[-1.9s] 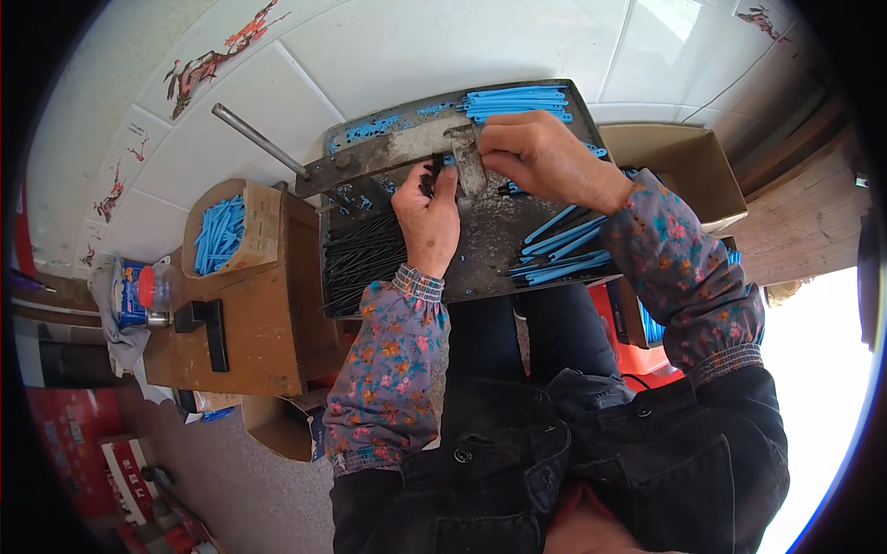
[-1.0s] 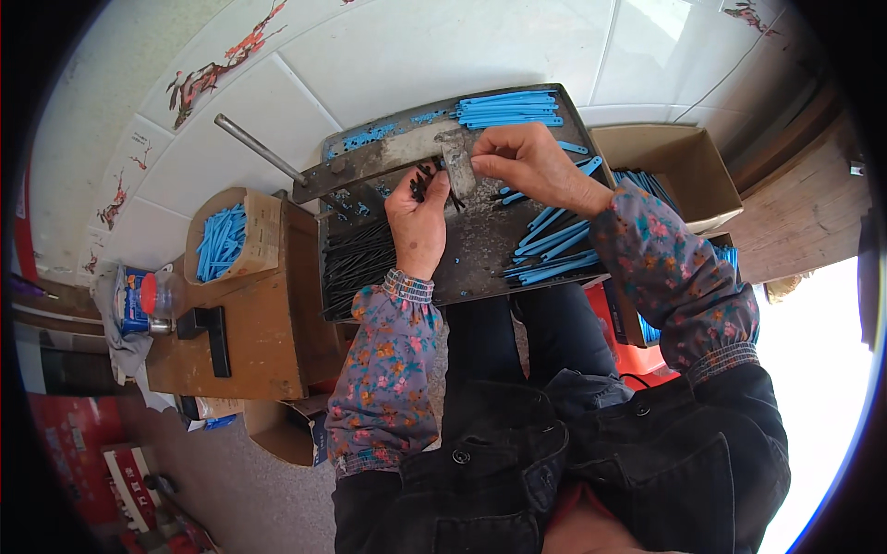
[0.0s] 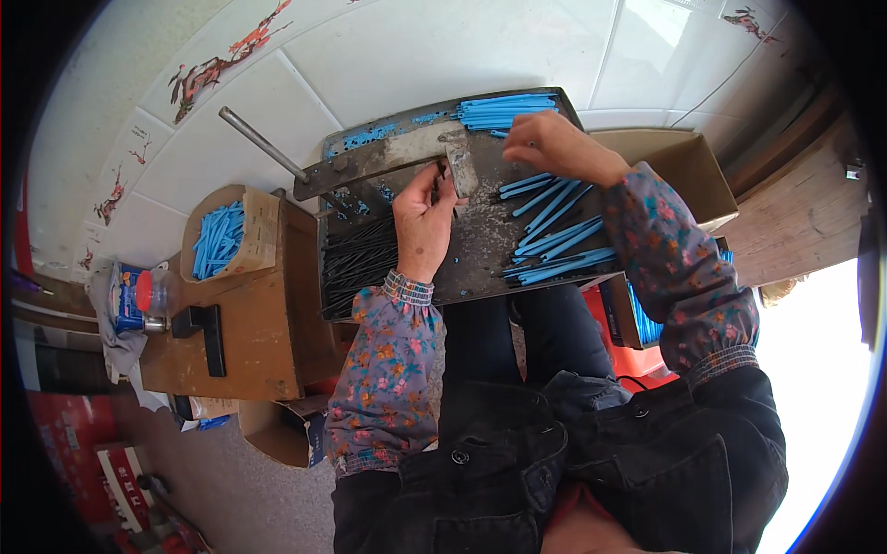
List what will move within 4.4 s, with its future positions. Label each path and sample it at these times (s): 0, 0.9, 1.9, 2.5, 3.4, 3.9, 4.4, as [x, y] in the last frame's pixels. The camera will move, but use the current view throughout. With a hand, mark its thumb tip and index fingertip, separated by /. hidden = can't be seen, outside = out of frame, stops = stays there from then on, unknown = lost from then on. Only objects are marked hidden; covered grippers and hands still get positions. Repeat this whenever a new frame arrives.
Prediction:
small bunch of black plastic rods: [437, 186] [420, 185] [416, 192] [432, 194] [441, 192] [443, 195] hidden
blue plastic strip: hidden hidden hidden hidden [520, 146] [518, 165] hidden
left hand: [453, 175]/[459, 178] [444, 173]/[451, 178] [436, 170]/[445, 168] [444, 177]/[444, 166] [441, 177]/[445, 165] [444, 179]/[443, 170] [515, 465]/[524, 465]
right hand: [512, 157]/[513, 153] [514, 167]/[515, 161] [497, 166]/[499, 163] [501, 165]/[502, 160] [507, 151]/[508, 143] [483, 165]/[486, 160] [546, 216]/[548, 206]

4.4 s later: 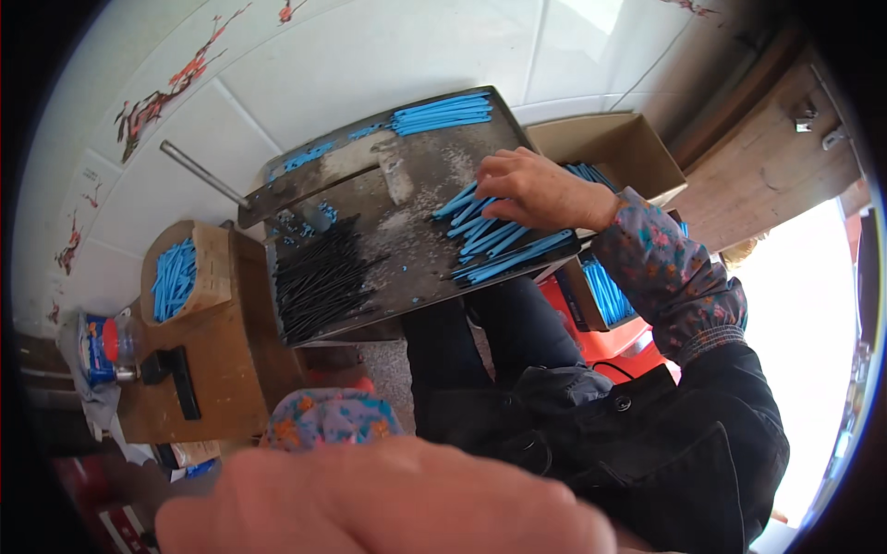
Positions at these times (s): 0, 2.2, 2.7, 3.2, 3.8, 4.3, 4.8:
thick bunch of black plastic rods: hidden hidden hidden hidden [316, 290] [316, 266] [235, 272]
left hand: [479, 468]/[491, 467] outside unknown
right hand: [491, 214]/[492, 204] [852, 311]/[817, 398] [816, 416]/[764, 462] [855, 338]/[822, 398] [501, 202]/[493, 203] [484, 183]/[480, 183] [440, 153]/[435, 145]

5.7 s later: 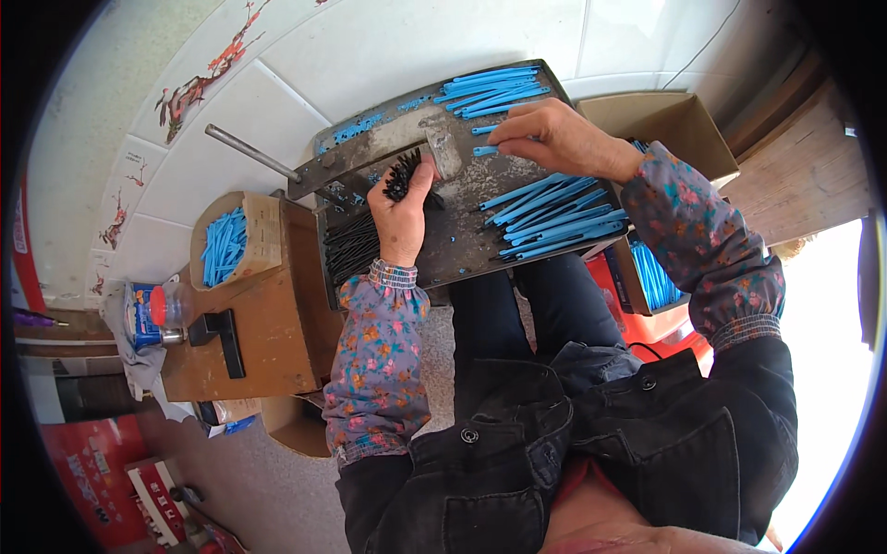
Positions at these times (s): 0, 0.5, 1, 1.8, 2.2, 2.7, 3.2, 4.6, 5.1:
blue plastic strip: [527, 145] [500, 142] hidden hidden hidden hidden hidden hidden hidden
right hand: [505, 149]/[498, 141] [465, 152]/[464, 152] [460, 140]/[464, 141] [491, 147]/[492, 140] [467, 155]/[468, 158] [484, 138]/[490, 134] [500, 123]/[502, 116] [461, 151]/[462, 148] [477, 141]/[485, 139]

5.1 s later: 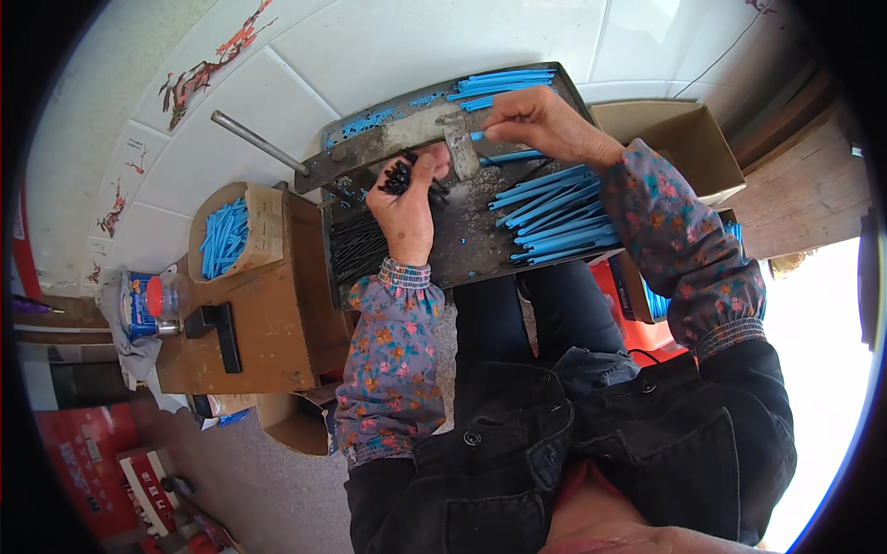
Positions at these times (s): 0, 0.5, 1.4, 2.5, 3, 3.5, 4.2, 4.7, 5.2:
thick bunch of black plastic rods: [403, 176] [423, 181] [414, 171] [413, 173] [420, 176] [419, 171] [414, 170] [412, 177] [422, 171]
left hand: [434, 154]/[433, 151] [448, 160]/[449, 154] [446, 156]/[445, 153] [438, 155]/[444, 158] [443, 159]/[445, 154] [444, 154]/[446, 152] [440, 156]/[444, 149] [440, 155]/[442, 150] [447, 155]/[452, 161]
right hand: [493, 142]/[501, 140] [514, 119]/[507, 111] [511, 148]/[518, 144] [511, 139]/[512, 132] [516, 119]/[511, 114] [479, 154]/[482, 147] [519, 129]/[529, 124] [509, 138]/[501, 126] [488, 147]/[492, 143]

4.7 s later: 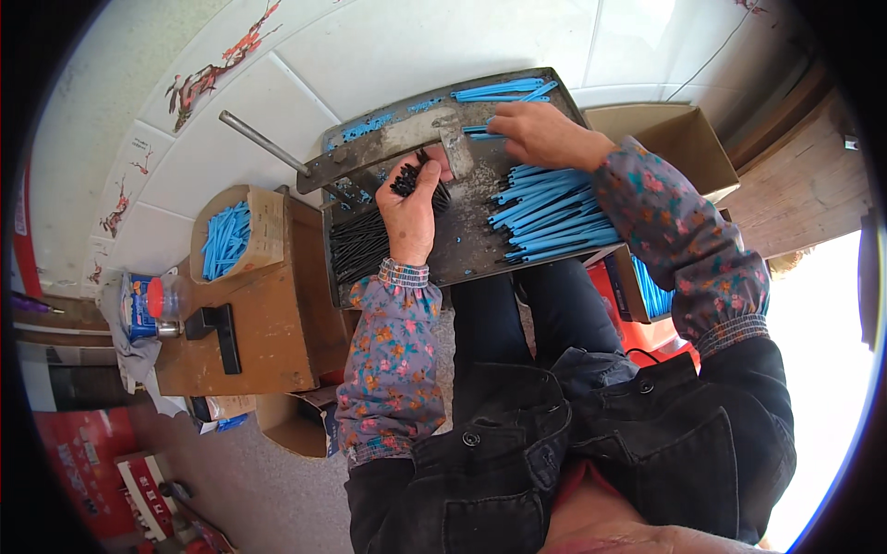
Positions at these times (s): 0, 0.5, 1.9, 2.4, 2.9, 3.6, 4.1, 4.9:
thick bunch of black plastic rods: [410, 179] [420, 173] [419, 177] [417, 172] [418, 172] [402, 238] [394, 235] [418, 247]
blue plastic strip: hidden hidden hidden hidden hidden [498, 210] [517, 225] [477, 225]
left hand: [437, 158]/[439, 153] [444, 158]/[448, 163] [442, 161]/[444, 158] [436, 156]/[439, 155] [438, 161]/[439, 156] [416, 207]/[427, 192] [427, 210]/[434, 206] [411, 220]/[435, 221]
right hand: [504, 142]/[496, 130] [483, 149]/[487, 146] [507, 120]/[508, 116] [472, 146]/[476, 144] [525, 146]/[527, 141] [482, 224]/[477, 209] [513, 230]/[497, 221] [465, 244]/[460, 223]

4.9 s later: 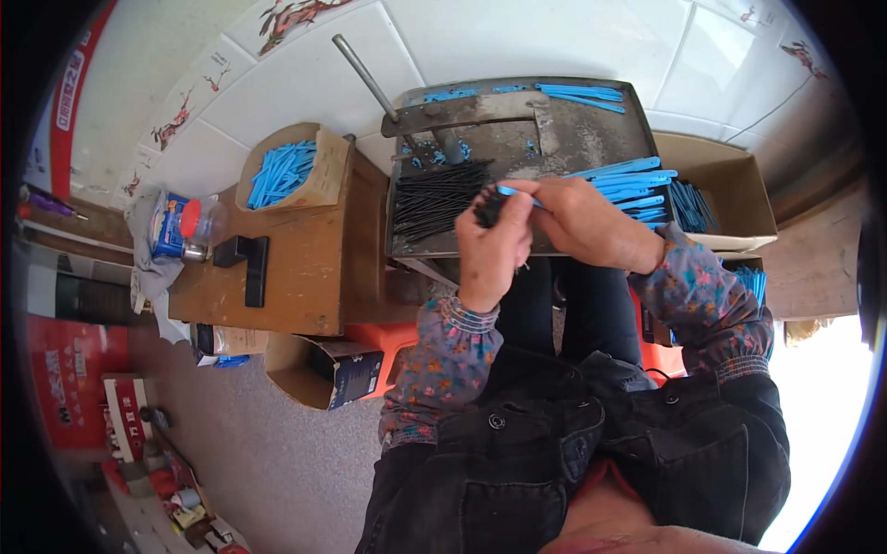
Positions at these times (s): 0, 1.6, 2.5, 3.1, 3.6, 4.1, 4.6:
thick bunch of black plastic rods: [489, 209] [497, 147] stops
blue plastic strip: [547, 202] [590, 146] hidden hidden hidden hidden hidden
left hand: [490, 181]/[510, 190] [522, 140]/[526, 143] [525, 142]/[527, 139] [522, 138]/[526, 134] [522, 138]/[526, 144] stops
right hand: [531, 218]/[530, 198] [553, 141]/[554, 140] [585, 130]/[583, 121] [587, 139]/[585, 134] [557, 136]/[558, 132] [571, 135]/[571, 130] [589, 162]/[595, 158]

